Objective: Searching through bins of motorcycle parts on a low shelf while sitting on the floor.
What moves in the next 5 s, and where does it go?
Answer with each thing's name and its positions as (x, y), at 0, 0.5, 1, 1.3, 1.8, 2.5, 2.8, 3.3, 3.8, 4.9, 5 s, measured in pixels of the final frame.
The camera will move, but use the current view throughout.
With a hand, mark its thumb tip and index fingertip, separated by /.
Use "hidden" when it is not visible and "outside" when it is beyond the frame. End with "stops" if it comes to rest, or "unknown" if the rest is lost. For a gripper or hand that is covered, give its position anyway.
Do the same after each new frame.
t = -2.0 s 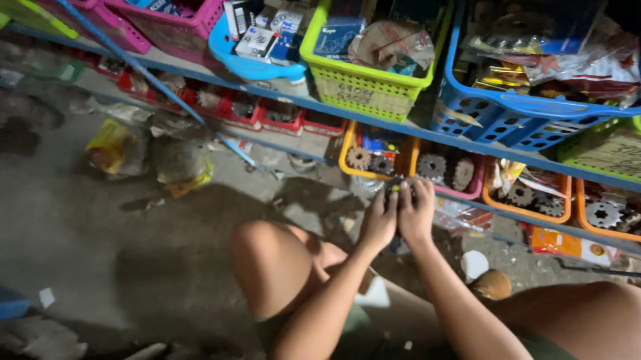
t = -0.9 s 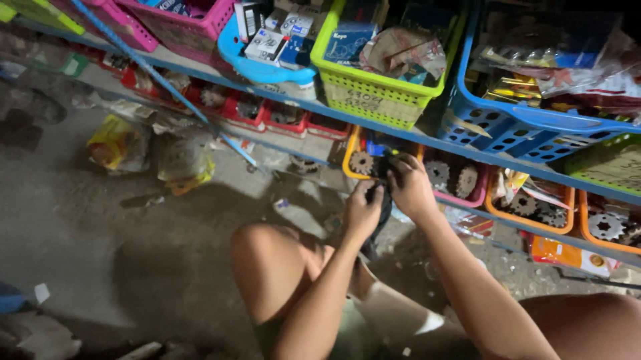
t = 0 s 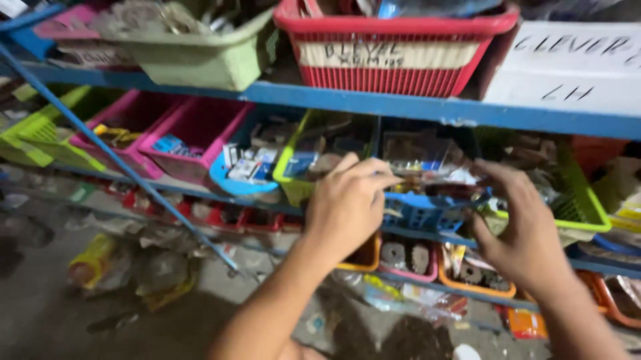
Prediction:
black cloth rag: (350, 225) (332, 168) (337, 226) (336, 224) (321, 169) (369, 255) (383, 335) (362, 315) (376, 314) (365, 299) (376, 290)
blue carded sprocket pack: (419, 153) hidden hidden hidden (422, 142) (407, 213) (379, 276) (360, 281) (337, 260) (357, 309) (365, 305)
left hand: (377, 191)/(394, 184) (411, 173)/(400, 164) (399, 155)/(399, 160) (417, 146)/(404, 147) (408, 151)/(399, 145) (361, 223)/(356, 186) (347, 258)/(381, 251) (333, 269)/(351, 264) (315, 242)/(338, 235) (346, 276)/(365, 285) (351, 276)/(371, 285)
right hand: (476, 219)/(480, 167) (436, 189)/(429, 153) (429, 159)/(428, 140) (437, 164)/(440, 123) (444, 143)/(454, 139) (424, 219)/(433, 205) (394, 280)/(386, 270) (380, 311)/(385, 275) (368, 310)/(370, 284) (363, 311)/(364, 286) (372, 289)/(377, 276)

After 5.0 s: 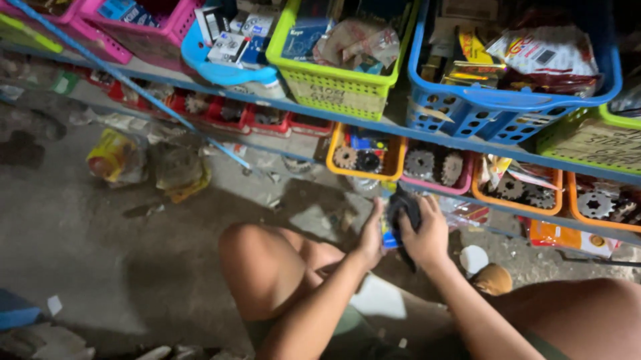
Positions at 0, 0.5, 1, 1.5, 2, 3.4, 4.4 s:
black cloth rag: (405, 215) (401, 221) (410, 218) (405, 221) (424, 213) (428, 215) (396, 256)
blue carded sprocket pack: (389, 226) (393, 209) (385, 209) (385, 210) (398, 216) (403, 197) (385, 201)
sprocket in clear printed plastic bag: hidden hidden (392, 191) hidden hidden (379, 212) hidden
left hand: (375, 197)/(397, 204) (379, 180)/(389, 189) (373, 183)/(377, 195) (371, 180)/(391, 186) (410, 185)/(406, 193) (383, 184)/(382, 198) (378, 194)/(387, 175)
right hand: (400, 215)/(407, 200) (393, 234)/(392, 217) (402, 230)/(408, 220) (400, 237)/(403, 224) (417, 212)/(420, 204) (417, 220)/(427, 204) (397, 217)/(399, 231)

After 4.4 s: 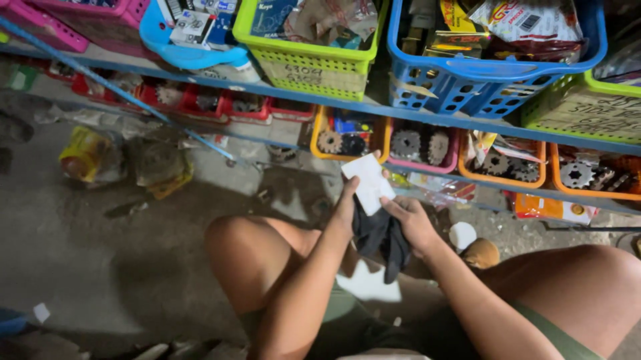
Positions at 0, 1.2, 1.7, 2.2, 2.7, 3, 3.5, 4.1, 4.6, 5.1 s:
black cloth rag: (381, 238) (391, 182) (411, 177) (389, 172) (375, 193) (379, 189) (393, 203) (382, 229) (411, 207) (407, 191)
blue carded sprocket pack: (368, 183) (381, 212) (393, 213) (370, 198) (361, 209) (346, 183) (363, 187) (373, 186) (394, 176) (381, 187)
left hand: (360, 176)/(369, 156) (365, 184)/(384, 188) (368, 182)/(386, 182) (341, 175)/(365, 185) (341, 171)/(357, 172) (313, 166)/(341, 155) (335, 163)/(355, 165) (373, 168)/(365, 165) (375, 181)/(366, 182) (378, 182)/(376, 189)
right hand: (380, 199)/(383, 213) (394, 201)/(400, 196) (409, 190)/(418, 192) (393, 196)/(402, 195) (373, 226)/(376, 215) (388, 206)/(401, 193) (391, 212)/(403, 200) (391, 208)/(386, 193) (402, 191)/(413, 206) (391, 205)/(395, 195)

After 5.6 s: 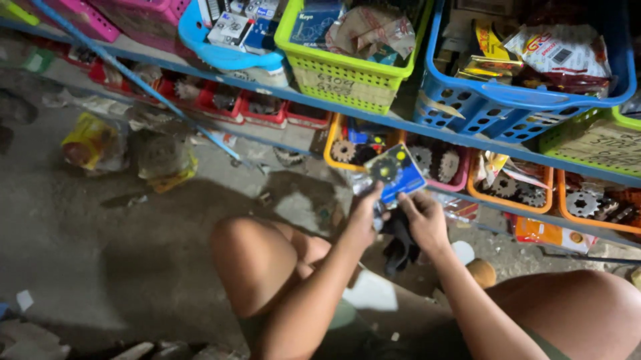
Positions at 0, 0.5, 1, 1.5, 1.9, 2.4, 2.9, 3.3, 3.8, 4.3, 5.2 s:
black cloth rag: (400, 242) (424, 192) (416, 187) (415, 187) (384, 207) (397, 205) (414, 211) (422, 213) (425, 241) (412, 220) (389, 208)
blue carded sprocket pack: (395, 174) (406, 148) (403, 143) (395, 147) stops
sprocket in clear printed plastic bag: (369, 196) (380, 200) (379, 193) (377, 190) (374, 196) (381, 203) (390, 211) (394, 225) (398, 220) (384, 219) hidden
left hand: (381, 176)/(381, 188) (386, 181)/(388, 178) (375, 182)/(386, 163) (365, 167)/(387, 151) (364, 180)/(387, 183) (382, 184)/(387, 187) (379, 177)/(400, 175) (390, 197)/(410, 199) (378, 192)/(407, 181) (356, 192)/(403, 180) (368, 208)/(384, 203)
right hand: (399, 197)/(396, 209) (412, 156)/(418, 159) (407, 155)/(414, 155) (421, 155)/(423, 156) (373, 212)/(376, 195) (388, 213)/(395, 206) (403, 214)/(412, 210) (420, 211)/(427, 208) (421, 224)/(427, 221) (391, 230)/(406, 227) (377, 226)/(375, 204)

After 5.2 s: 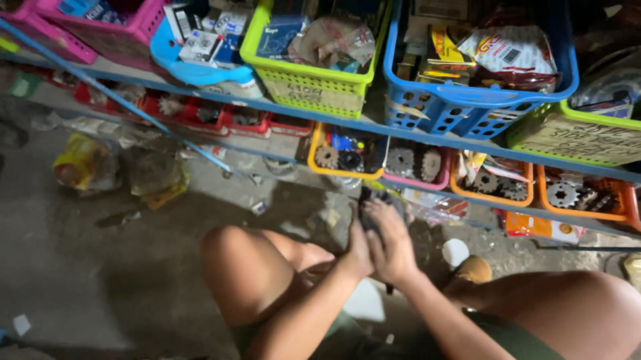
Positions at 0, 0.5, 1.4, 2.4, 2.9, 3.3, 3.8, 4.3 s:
black cloth rag: (379, 212) (381, 218) (395, 246) (399, 198) (388, 200) (385, 199) (398, 206) (388, 257)
sprocket in clear printed plastic bag: hidden hidden (384, 224) (383, 216) (377, 219) (376, 220) (379, 220) (381, 206)
left hand: (361, 211)/(378, 206) (367, 213)/(400, 212) (382, 204)/(383, 206) (371, 197)/(383, 197) (365, 193)/(384, 198) (369, 199)/(376, 198) (395, 211)/(392, 211) (365, 183)/(364, 189)
right hand: (368, 230)/(364, 209) (383, 227)/(379, 213) (400, 218)/(407, 205) (399, 203)/(403, 188) (389, 209)/(391, 191) (386, 216)/(388, 197) (400, 204)/(405, 191) (392, 209)/(393, 203)

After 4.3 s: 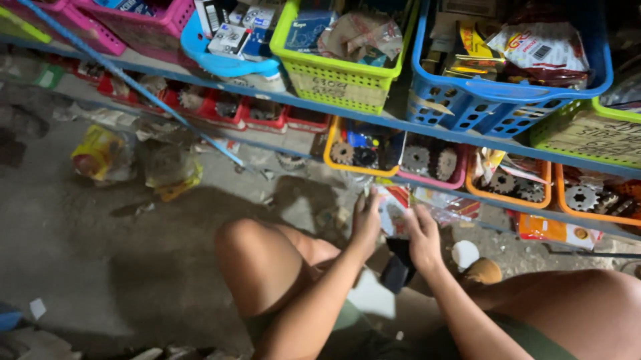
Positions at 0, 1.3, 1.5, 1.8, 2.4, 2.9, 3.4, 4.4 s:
black cloth rag: (399, 262) (389, 220) (394, 227) (395, 224) (400, 235) (405, 220) (413, 233) (399, 203)
sprocket in clear printed plastic bag: (393, 210) (372, 198) (368, 202) (373, 202) (381, 206) (391, 216) (407, 209) (379, 209)
left hand: (378, 186)/(376, 193) (366, 180)/(379, 183) (360, 184)/(378, 187) (357, 188)/(375, 191) (372, 184)/(388, 191) (380, 197)/(407, 199) (401, 205)/(394, 195) (386, 202)/(385, 202)
right hand: (404, 214)/(405, 208) (380, 232)/(381, 225) (388, 222)/(387, 217) (391, 223)/(390, 219) (395, 222)/(394, 217) (405, 206)/(408, 188) (416, 207)/(428, 195) (402, 230)/(403, 211)

